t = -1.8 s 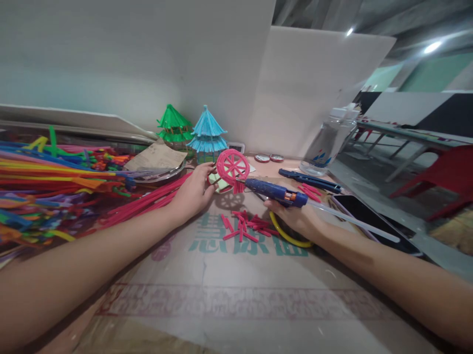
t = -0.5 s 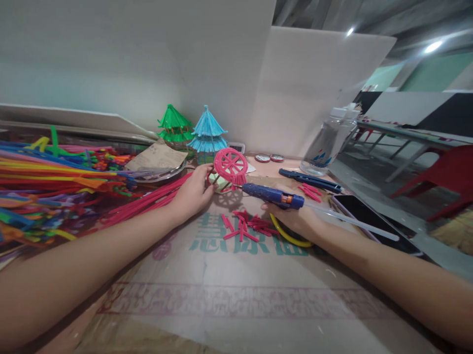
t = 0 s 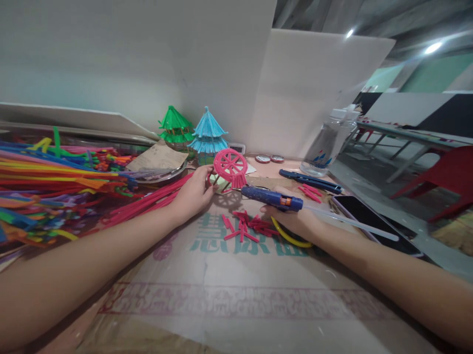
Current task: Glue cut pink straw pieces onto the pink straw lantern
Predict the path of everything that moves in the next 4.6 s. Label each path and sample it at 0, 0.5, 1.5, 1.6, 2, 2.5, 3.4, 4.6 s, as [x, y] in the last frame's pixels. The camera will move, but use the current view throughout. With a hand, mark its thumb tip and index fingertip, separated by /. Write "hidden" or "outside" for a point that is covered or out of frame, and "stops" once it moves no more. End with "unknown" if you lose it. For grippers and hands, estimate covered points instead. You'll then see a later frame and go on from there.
right hand: [259, 208]/[273, 208] [261, 208]/[271, 208] [260, 206]/[267, 201] [261, 206]/[268, 197] [260, 206]/[268, 196] [259, 207]/[268, 197] [261, 205]/[271, 195] [263, 201]/[271, 194]

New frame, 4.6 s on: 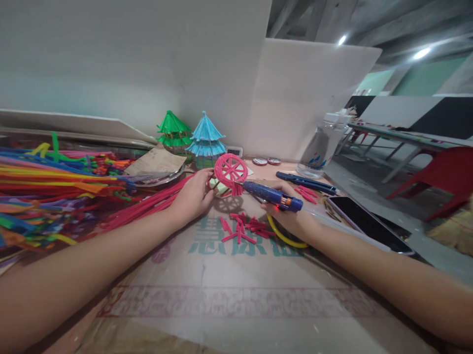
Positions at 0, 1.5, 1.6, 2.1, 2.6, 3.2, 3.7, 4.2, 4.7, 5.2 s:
blue hot glue gun: [273, 196] [278, 148] [264, 145] [256, 159] stops
short pink straw piece: hidden hidden hidden hidden [300, 195] [272, 175] [251, 190] [250, 192] [247, 193] [245, 194]
left hand: [215, 189]/[217, 176] [216, 191]/[217, 182] [216, 191]/[216, 184] [219, 191]/[218, 181] [222, 191]/[222, 179] [221, 192]/[221, 183] stops
right hand: [259, 203]/[267, 196] [267, 155]/[265, 169] [257, 152]/[257, 161] [256, 169]/[258, 169] [297, 202]/[298, 202] [272, 178]/[270, 182] [252, 196]/[253, 207] [251, 198]/[257, 211] [248, 198]/[254, 212] [244, 198]/[253, 214]

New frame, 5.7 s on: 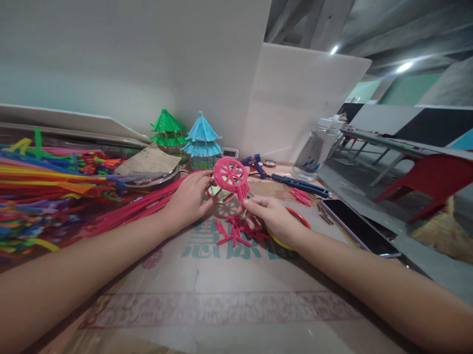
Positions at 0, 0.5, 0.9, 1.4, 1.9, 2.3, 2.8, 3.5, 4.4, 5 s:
left hand: [216, 196]/[216, 185] [216, 196]/[215, 186] [216, 196]/[215, 186] [216, 196]/[216, 185] [216, 196]/[216, 183] [216, 196]/[217, 185] [215, 196]/[218, 184] [216, 195]/[217, 184] [205, 180]/[204, 178] [215, 195]/[224, 173]
right hand: [239, 201]/[238, 216] [238, 200]/[241, 213] [236, 201]/[240, 215] [236, 202]/[238, 219] [241, 209]/[235, 183] [241, 209]/[233, 186] [243, 207]/[234, 187] [240, 210]/[237, 186] [240, 208]/[238, 204] [240, 213]/[235, 207]

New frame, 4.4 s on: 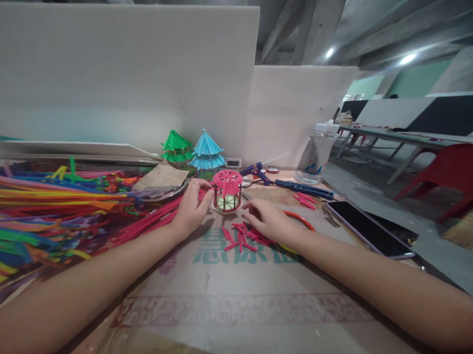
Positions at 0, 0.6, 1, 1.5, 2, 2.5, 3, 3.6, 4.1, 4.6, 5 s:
left hand: [210, 191]/[210, 189] [221, 204]/[227, 183] [224, 204]/[213, 178] [229, 206]/[223, 184] [224, 205]/[223, 185] [218, 204]/[222, 195] [220, 205]/[221, 193] [220, 203]/[221, 193] [215, 202]/[219, 199] [224, 205]/[220, 203] [224, 207]/[221, 208]
right hand: [245, 214]/[242, 211] [245, 220]/[240, 214] [245, 220]/[241, 215] [245, 220]/[241, 215] [245, 218]/[241, 217] [245, 219]/[242, 219] [245, 219]/[241, 220] [245, 220]/[242, 221] [245, 220]/[242, 222] [242, 210]/[239, 211] [240, 209]/[238, 206]

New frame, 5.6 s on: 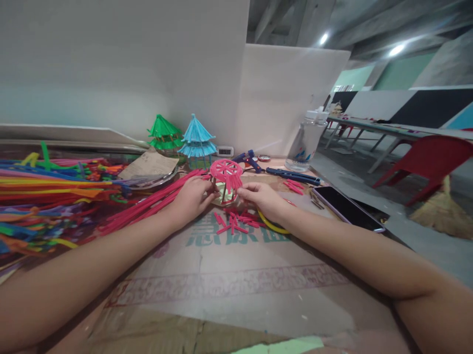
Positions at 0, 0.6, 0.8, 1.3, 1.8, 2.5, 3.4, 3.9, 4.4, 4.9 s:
blue hot glue gun: [247, 158] [247, 158] [247, 158] [247, 158] [247, 158] [247, 158] [247, 158] [247, 158] [246, 162] [268, 149]
left hand: [218, 194]/[214, 195] [211, 188]/[211, 190] [208, 192]/[211, 183] [218, 195]/[215, 186] [214, 192]/[217, 185] [214, 195]/[216, 187] [217, 195]/[218, 188] [217, 194]/[219, 182] [217, 194]/[217, 181] [209, 187]/[211, 176]
right hand: [233, 192]/[238, 197] [237, 192]/[243, 205] [240, 205]/[251, 203] [237, 214]/[248, 215] [234, 216]/[246, 219] [235, 216]/[245, 220] [236, 206]/[238, 212] [262, 166]/[258, 160] [246, 168]/[247, 169] [258, 158]/[253, 160]

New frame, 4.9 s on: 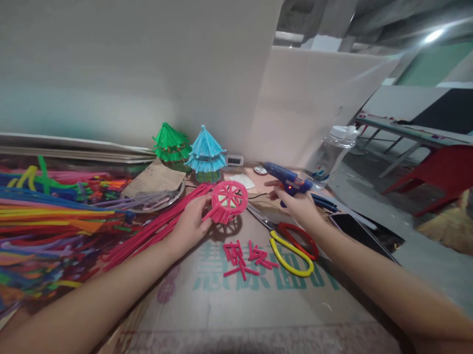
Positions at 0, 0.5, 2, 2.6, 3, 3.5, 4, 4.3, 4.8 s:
blue hot glue gun: [287, 178] [282, 220] [275, 226] stops
right hand: [274, 185]/[267, 184] [266, 225]/[269, 223] [258, 234]/[269, 234] [258, 234]/[270, 234] [258, 235]/[272, 236] [258, 233]/[271, 234] [260, 235]/[267, 235] [261, 234]/[266, 230] [261, 235]/[265, 224]

